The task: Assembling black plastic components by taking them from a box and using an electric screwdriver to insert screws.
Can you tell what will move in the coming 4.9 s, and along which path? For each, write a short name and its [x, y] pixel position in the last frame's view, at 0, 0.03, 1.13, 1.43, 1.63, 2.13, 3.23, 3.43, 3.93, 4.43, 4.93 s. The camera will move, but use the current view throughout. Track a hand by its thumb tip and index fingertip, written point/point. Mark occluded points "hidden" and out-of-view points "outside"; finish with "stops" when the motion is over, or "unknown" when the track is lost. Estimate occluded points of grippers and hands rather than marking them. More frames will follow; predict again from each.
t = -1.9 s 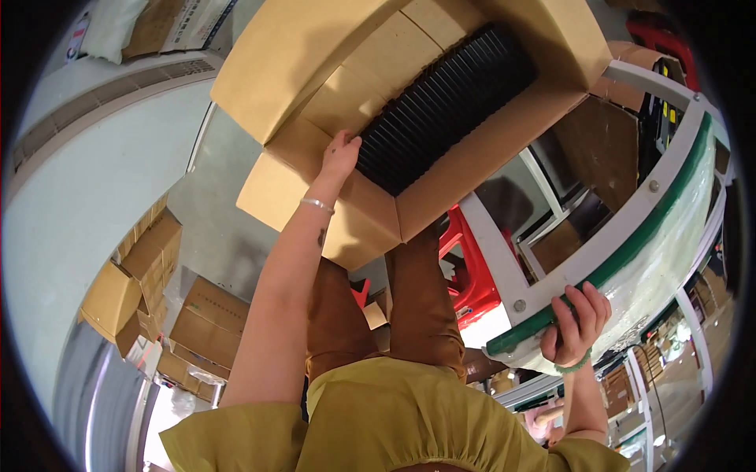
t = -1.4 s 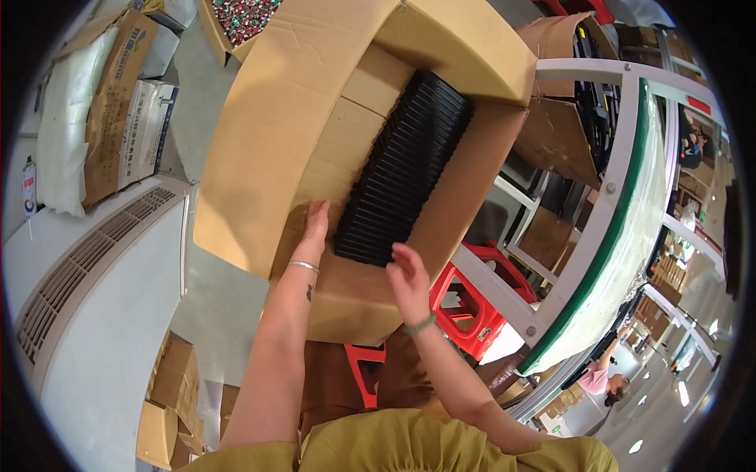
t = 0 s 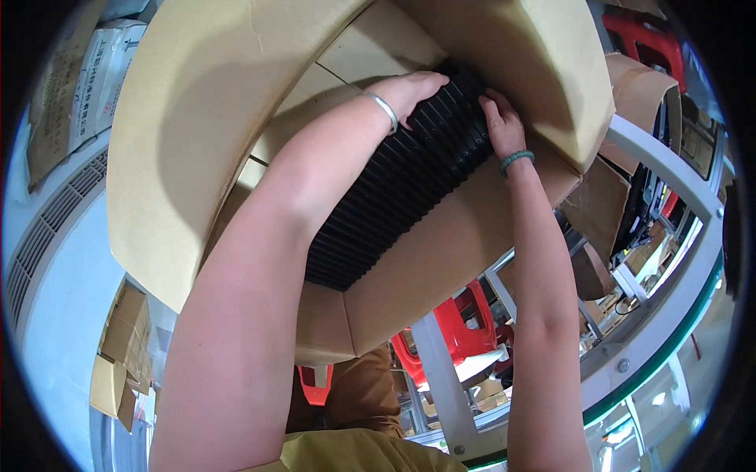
stack of black plastic panels: [451, 122] [449, 120] [448, 118] [451, 113] [415, 90] [424, 89] [426, 103] [424, 98] [425, 102] [425, 105] [432, 92]
left hand: [442, 80]/[435, 93] [441, 81]/[438, 95] [430, 92]/[417, 81] [433, 89]/[431, 84] [387, 59]/[390, 65] [393, 58]/[393, 69] [433, 33]/[390, 37] [433, 32]/[399, 44] [423, 26]/[392, 47] [422, 28]/[424, 62] [436, 28]/[405, 58]
right hand: [486, 99]/[490, 91] [483, 99]/[489, 90] [454, 100]/[470, 79] [450, 85]/[465, 66] [410, 59]/[432, 31] [411, 69]/[433, 27] [500, 106]/[493, 114] [486, 97]/[474, 115] [493, 89]/[465, 105] [482, 82]/[456, 99] [484, 85]/[458, 100]

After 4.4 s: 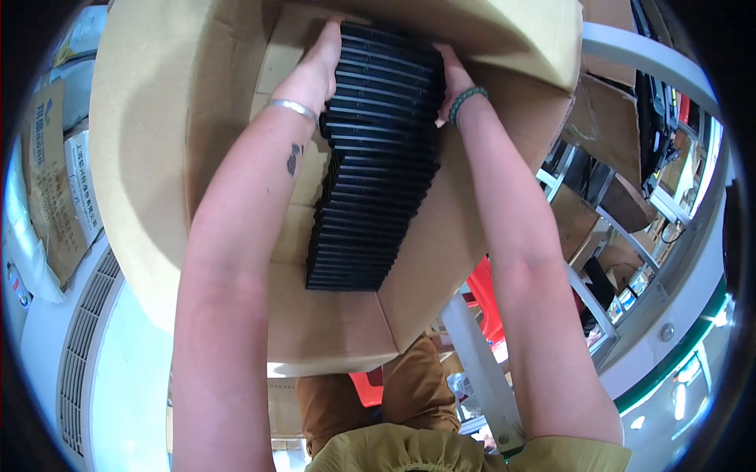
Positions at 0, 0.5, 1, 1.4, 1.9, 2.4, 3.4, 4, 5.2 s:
stack of black plastic panels: [385, 85] [386, 70] [378, 80] [376, 77] [390, 70] [362, 206] outside [670, 365] [701, 255]
left hand: [340, 13]/[365, 44] [352, 8]/[345, 47] [336, 13]/[341, 51] [341, 11]/[358, 40] [339, 35]/[337, 32] [189, 292]/[234, 75] outside [678, 352]/[682, 333] [713, 254]/[718, 230]
right hand: [431, 39]/[418, 65] [436, 41]/[421, 66] [427, 42]/[413, 62] [438, 36]/[431, 58] [472, 60]/[455, 57] [520, 190]/[527, 106] outside/[622, 445] [665, 371]/[676, 347] [707, 246]/[706, 235]

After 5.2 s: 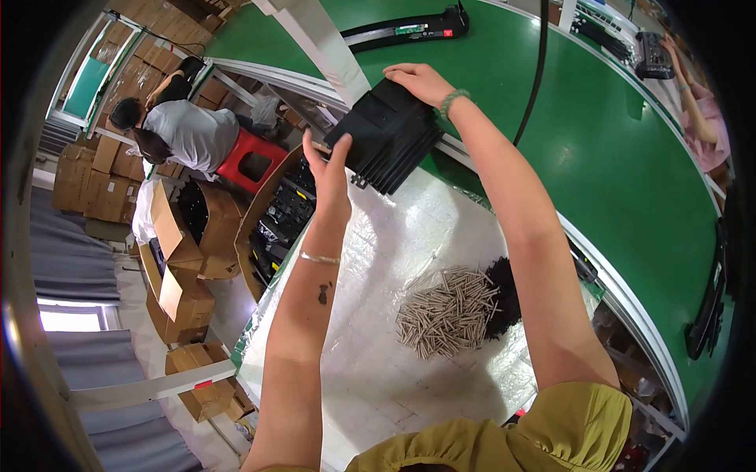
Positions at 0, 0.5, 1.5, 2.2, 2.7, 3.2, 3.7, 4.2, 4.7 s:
stack of black plastic panels: [345, 415] [345, 415] [345, 415] [345, 415] [345, 415] [345, 415] [353, 393] stops
left hand: [344, 138]/[322, 131] [347, 135]/[335, 139] [331, 153]/[346, 161] [287, 435]/[299, 425] outside [333, 413]/[336, 410] [335, 389]/[341, 387] [324, 398]/[343, 390] [347, 400]/[356, 395]
right hand: [388, 73]/[384, 70] [383, 71]/[385, 66] [430, 72]/[428, 82] [321, 396]/[322, 390] [297, 446]/[302, 447] [332, 381]/[335, 373] [356, 369]/[362, 360] [358, 368]/[364, 358] [351, 370]/[350, 365]

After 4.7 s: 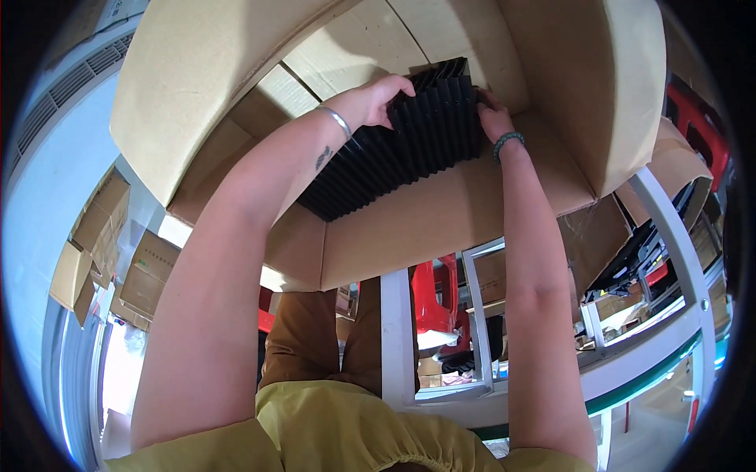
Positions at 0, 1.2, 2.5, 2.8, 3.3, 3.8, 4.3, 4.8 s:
stack of black plastic panels: [436, 118] [448, 103] [440, 113] [433, 108] [431, 118] [455, 107] [438, 94] hidden
left hand: [416, 86]/[417, 98] [414, 98]/[412, 66] [429, 123]/[409, 75] [417, 118]/[400, 69] [432, 91]/[426, 94] [451, 110]/[423, 80] [434, 97]/[409, 65] [461, 462]/[565, 379]
right hand: [474, 102]/[473, 87] [490, 78]/[487, 60] [476, 99]/[464, 104] [472, 93]/[468, 90] [469, 101]/[471, 94] [492, 95]/[483, 97] [495, 76]/[496, 71] unknown

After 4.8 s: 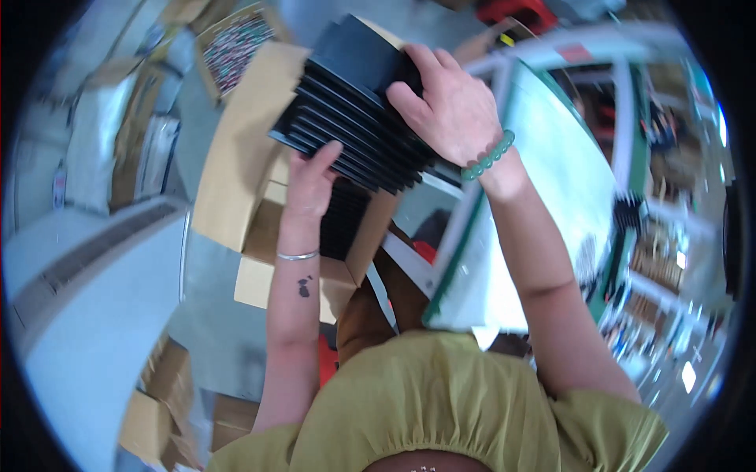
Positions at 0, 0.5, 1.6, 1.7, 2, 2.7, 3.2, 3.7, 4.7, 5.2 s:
stack of black plastic panels: [358, 106] [523, 255] [503, 274] [504, 271] [508, 275] [509, 278] [506, 272] [502, 274] [512, 285] [525, 268]
left hand: [338, 143]/[328, 115] [508, 277]/[505, 244] [455, 297]/[469, 261] [454, 295]/[466, 259] [476, 295]/[485, 247] [531, 284]/[535, 250] [535, 275]/[485, 227] [515, 271]/[481, 267] [483, 318]/[510, 233] [508, 286]/[525, 212]
right hand: [405, 84]/[417, 59] [563, 267]/[574, 239] [537, 277]/[550, 247] [537, 277]/[549, 246] [535, 280]/[550, 250] [546, 279]/[530, 262] [542, 294]/[527, 268] [535, 301]/[521, 265] [505, 325]/[550, 279] [530, 306]/[556, 258]

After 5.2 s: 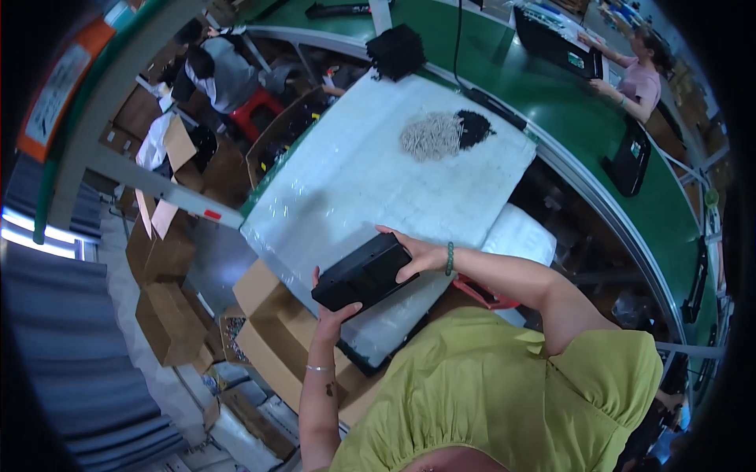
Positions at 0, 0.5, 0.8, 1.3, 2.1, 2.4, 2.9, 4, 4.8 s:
stack of black plastic panels: [363, 274] [391, 87] [418, 74] [410, 77] [411, 72] [415, 75] [415, 75] hidden hidden
left hand: [359, 305]/[317, 267] [385, 98]/[386, 101] [411, 78]/[412, 83] [403, 71]/[408, 80] [397, 69]/[411, 80] [393, 79]/[394, 95] [294, 332]/[298, 323] [349, 346]/[358, 345] [362, 335]/[356, 336]
right hand: [398, 279]/[376, 225] [414, 62]/[411, 70] [434, 51]/[435, 61] [424, 54]/[425, 63] [428, 64]/[411, 75] [433, 80]/[428, 93] [339, 249]/[339, 262] [356, 309]/[367, 302] [355, 310]/[347, 312]

